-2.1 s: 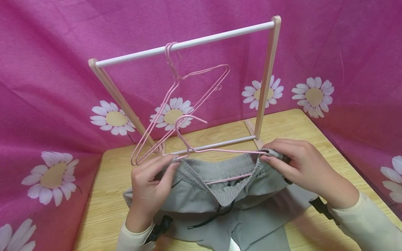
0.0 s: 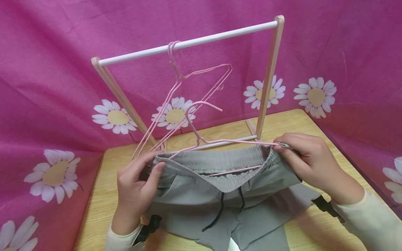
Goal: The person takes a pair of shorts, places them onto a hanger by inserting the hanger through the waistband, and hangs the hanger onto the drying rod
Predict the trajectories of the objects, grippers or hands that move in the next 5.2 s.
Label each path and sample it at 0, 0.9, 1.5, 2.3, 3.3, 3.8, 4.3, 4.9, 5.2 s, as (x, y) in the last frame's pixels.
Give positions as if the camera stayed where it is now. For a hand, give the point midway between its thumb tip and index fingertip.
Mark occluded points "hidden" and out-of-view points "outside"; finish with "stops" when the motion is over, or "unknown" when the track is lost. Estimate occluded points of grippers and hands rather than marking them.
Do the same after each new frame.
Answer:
grey drawstring shorts: (226, 204) (226, 202) (225, 198) (222, 196) (221, 200) (221, 199) (223, 198) stops
pink wire hanger: (200, 141) (205, 136) (209, 132) (205, 127) (215, 130) (221, 128) (227, 125) (223, 123) (224, 123)
left hand: (170, 155) (158, 161) (146, 164) (136, 164) (138, 166) (131, 167) (130, 166) (147, 163) (147, 162)
right hand: (272, 148) (277, 145) (282, 142) (275, 143) (272, 143) (277, 140) stops

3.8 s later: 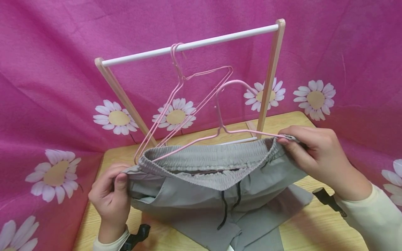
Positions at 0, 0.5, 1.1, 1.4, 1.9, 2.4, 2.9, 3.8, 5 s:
grey drawstring shorts: (223, 199) (225, 198) (226, 198) (227, 198) (224, 192) (221, 187) (219, 187) (221, 189) (224, 194)
pink wire hanger: (223, 128) (229, 126) (225, 124) (225, 123) (210, 116) (195, 109) (194, 108) (201, 113) (212, 124)
left hand: (133, 167) (132, 166) (149, 163) (149, 162) (142, 158) (132, 156) (132, 158) (134, 159) (140, 162)
right hand: (278, 141) (283, 139) (281, 137) (280, 139) (282, 128) (302, 122) (303, 123) (292, 126) (270, 133)

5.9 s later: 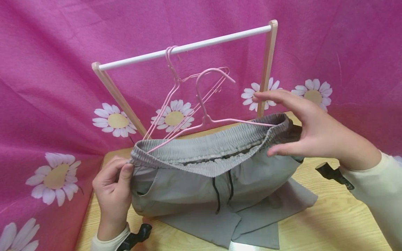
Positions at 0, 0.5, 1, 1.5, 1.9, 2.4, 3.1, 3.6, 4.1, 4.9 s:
grey drawstring shorts: (220, 190) (221, 190) (221, 189) (224, 189) (223, 189) (221, 188) (217, 183) (212, 180) (205, 174) (197, 162)
pink wire hanger: (207, 120) (210, 119) (214, 122) (220, 126) (217, 124) (212, 122) (200, 116) (192, 112) (178, 104) (162, 86)
left hand: (140, 161) (142, 161) (144, 163) (146, 164) (146, 163) (144, 161) (137, 162) (131, 162) (119, 160) (103, 154)
right hand: (260, 127) (238, 138) (234, 135) (242, 137) (239, 135) (241, 138) (273, 113) (276, 115) (270, 107) (256, 89)

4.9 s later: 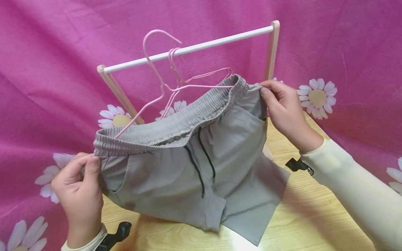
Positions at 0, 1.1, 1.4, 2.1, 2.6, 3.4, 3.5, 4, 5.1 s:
grey drawstring shorts: (200, 162) (205, 158) (207, 154) (213, 143) (217, 137) (220, 138) stops
pink wire hanger: (165, 88) (179, 90) (186, 84) (200, 74) (208, 71) (211, 73) stops
left hand: (108, 154) (131, 158) (137, 153) (153, 137) (165, 130) (171, 130) (171, 131) (175, 133) (171, 137)
right hand: (258, 90) (245, 86) (244, 83) (243, 79) (243, 81) (242, 87) (241, 87) (241, 90) (239, 109)

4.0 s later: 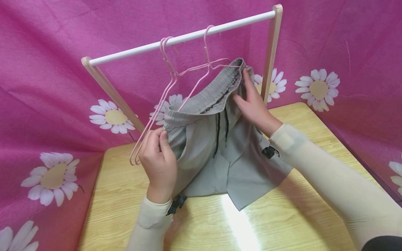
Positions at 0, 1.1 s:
right hand: (240, 82) (238, 103)

